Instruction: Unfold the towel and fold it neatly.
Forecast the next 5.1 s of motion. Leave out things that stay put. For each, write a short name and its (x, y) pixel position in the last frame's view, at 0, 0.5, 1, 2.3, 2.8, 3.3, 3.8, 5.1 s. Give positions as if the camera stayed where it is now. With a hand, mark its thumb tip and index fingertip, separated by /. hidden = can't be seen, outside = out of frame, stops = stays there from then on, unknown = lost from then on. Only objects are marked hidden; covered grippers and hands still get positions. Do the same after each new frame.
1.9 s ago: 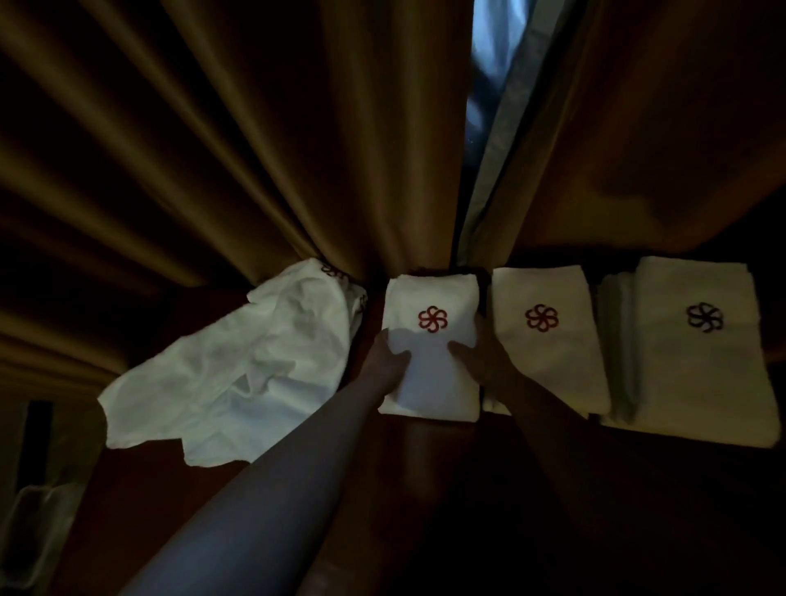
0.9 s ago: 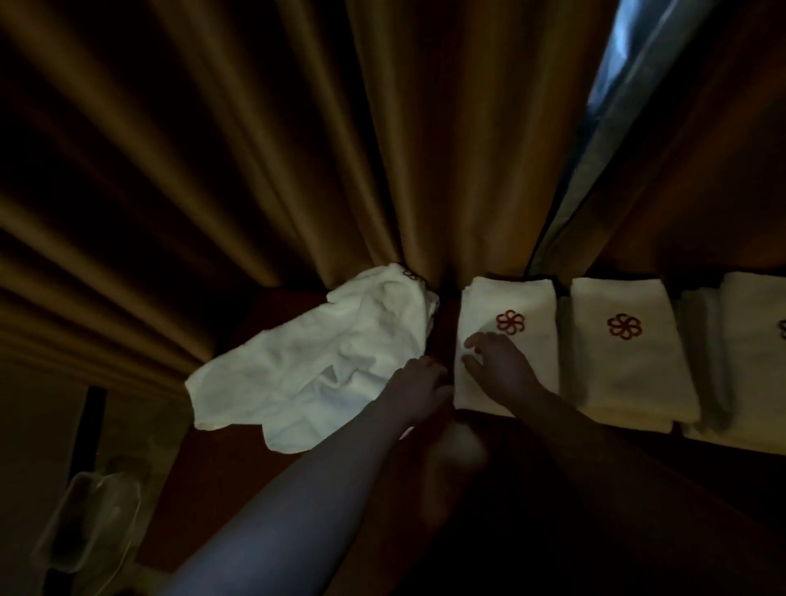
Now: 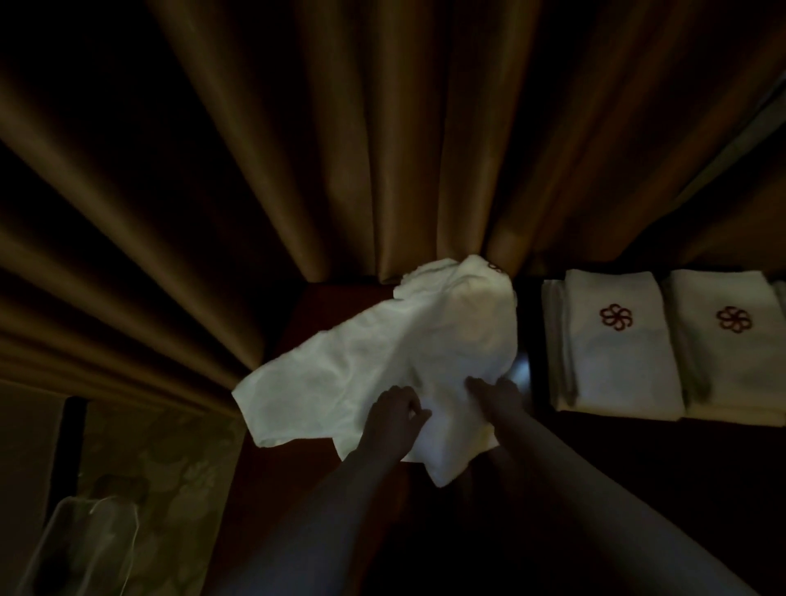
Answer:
white hand towel with red flower logo: (448, 379) (458, 370) (467, 380) (512, 357) (519, 393) (499, 389) (619, 387) outside
left hand: (430, 406)/(417, 410) (430, 261)/(447, 275) (457, 281)/(465, 292) (557, 320)/(553, 263) (598, 242)/(600, 272) (701, 175)/(654, 187) (710, 313)/(685, 307) outside
right hand: (469, 373)/(481, 371) (468, 284)/(469, 239) (480, 297)/(478, 279) (631, 154)/(613, 173) (602, 200)/(589, 208) (650, 208)/(635, 175) outside unknown

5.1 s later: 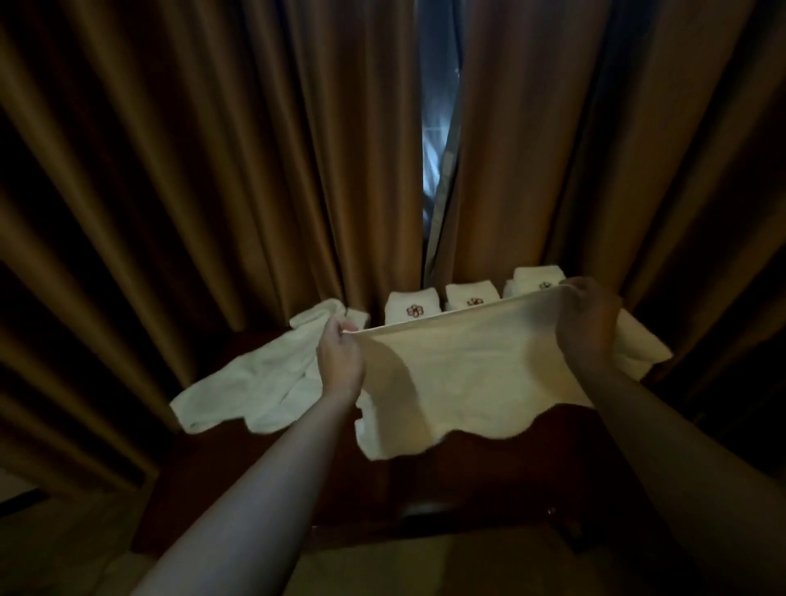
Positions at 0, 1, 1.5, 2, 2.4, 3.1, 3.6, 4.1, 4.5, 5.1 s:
white hand towel with red flower logo: (473, 369) (470, 461) (483, 425) (478, 435) (483, 426) (498, 431) (497, 424) (491, 425) (478, 418) (451, 414)
left hand: (347, 340)/(359, 335) (363, 396)/(367, 394) (387, 374)/(388, 379) (395, 385)/(391, 383) (428, 399)/(424, 385) (498, 422)/(493, 401) (493, 419)/(490, 398) (393, 423)/(388, 416) (354, 438)/(348, 427) (325, 404)/(330, 419)
right hand: (572, 288)/(563, 286) (563, 388)/(560, 382) (527, 349)/(527, 352) (514, 373)/(514, 374) (530, 384)/(532, 374) (562, 402)/(573, 380) (533, 407)/(540, 394) (452, 414)/(456, 406) (388, 405)/(392, 407) (377, 388)/(374, 392)

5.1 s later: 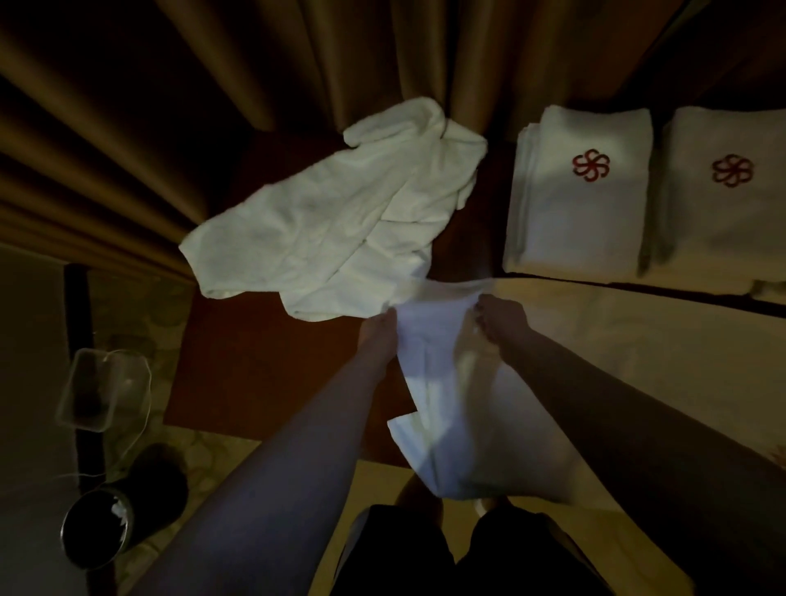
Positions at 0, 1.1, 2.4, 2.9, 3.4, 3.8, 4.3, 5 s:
white hand towel with red flower logo: (602, 393) (570, 404) (608, 393) (618, 400) (619, 409) (617, 403) (611, 408) (631, 442)
left hand: (394, 307)/(398, 324) (365, 411)/(364, 420) (522, 403)/(513, 356) (523, 435)/(508, 430) (513, 457)/(508, 420) (521, 492)/(508, 435) (491, 481)/(496, 470) (503, 482)/(503, 470)
right hand: (480, 298)/(473, 307) (456, 392)/(460, 355) (665, 411)/(695, 372) (664, 463)/(666, 449) (655, 485)/(663, 470) (634, 495)/(663, 460) (666, 522)/(650, 499) outside/(783, 553)

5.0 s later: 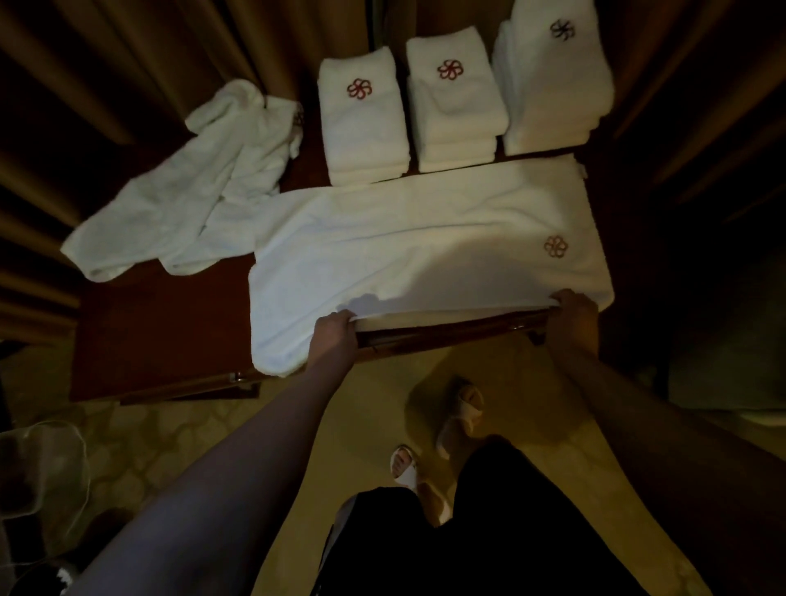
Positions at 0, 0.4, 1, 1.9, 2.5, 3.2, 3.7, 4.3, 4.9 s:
white hand towel with red flower logo: (430, 256) (435, 256) (461, 241) (451, 225) (445, 224) (451, 235) (425, 235) (410, 231) (415, 232)
left hand: (352, 320)/(358, 318) (434, 329)/(435, 323) (440, 316)/(436, 313) (430, 215)/(426, 227) (433, 243)/(431, 226) (403, 314)/(391, 290) (304, 322)/(303, 302) (254, 270)/(258, 277) (294, 300)/(294, 280)
right hand: (564, 309)/(556, 299) (559, 298)/(556, 292) (593, 306)/(580, 303) (576, 216)/(569, 215) (530, 238)/(521, 229) (504, 281)/(500, 263) (376, 298)/(375, 285) (343, 285)/(343, 265) (350, 294)/(347, 270)

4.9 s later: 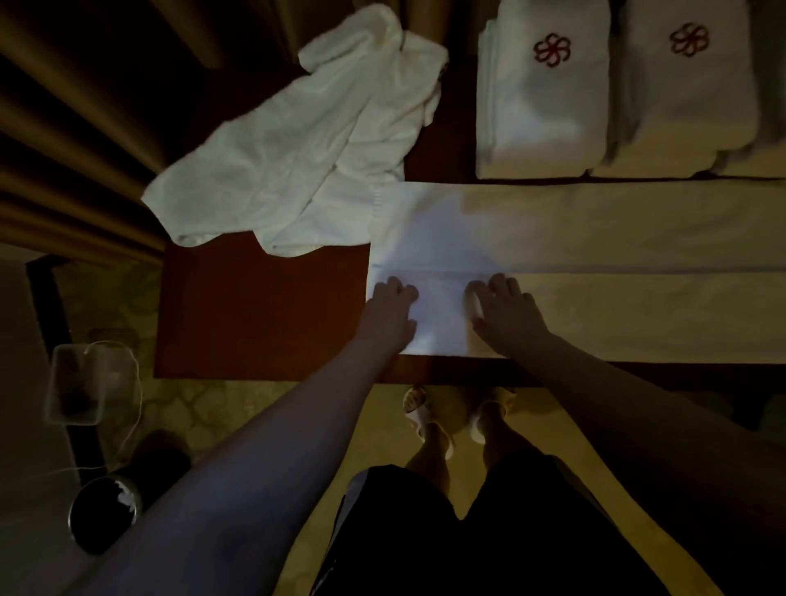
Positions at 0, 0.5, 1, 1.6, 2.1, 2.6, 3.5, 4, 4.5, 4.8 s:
white hand towel with red flower logo: (589, 270) (596, 270) (614, 256) (603, 264) (598, 281) (598, 318) (608, 317) (625, 317) (640, 311) (639, 310)
left hand: (411, 316)/(412, 291) (415, 286)/(408, 273) (422, 197)/(432, 185) (431, 194)/(430, 191) (430, 215)/(425, 211) (409, 318)/(407, 314) (487, 309)/(475, 291) (644, 310)/(635, 283) (663, 270)/(650, 258) (678, 306)/(661, 296)
right hand: (480, 324)/(479, 291) (507, 274)/(512, 256) (525, 223)/(521, 206) (538, 232)/(541, 221) (558, 250)/(561, 236) (548, 336)/(553, 321) (662, 295)/(659, 281) (715, 309)/(717, 296) outside outside

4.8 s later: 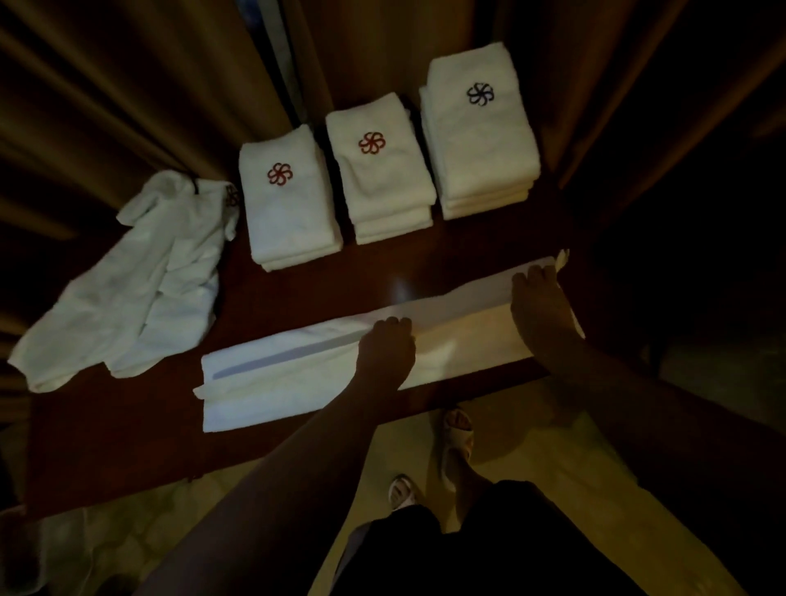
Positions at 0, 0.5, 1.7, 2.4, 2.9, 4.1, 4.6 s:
white hand towel with red flower logo: (393, 344) (397, 352) (396, 349) (357, 357) (335, 365) (428, 343) (431, 340)
left hand: (409, 334)/(403, 328) (427, 385)/(416, 372) (282, 396)/(275, 376) (220, 393)/(200, 397) (198, 390)/(193, 372) (321, 354)/(304, 354) (317, 348)/(310, 352)
right hand: (539, 312)/(535, 300) (533, 358)/(545, 340) (370, 360)/(383, 332) (274, 373)/(292, 363) (251, 365)/(269, 359) (392, 335)/(413, 333) (395, 356)/(411, 340)

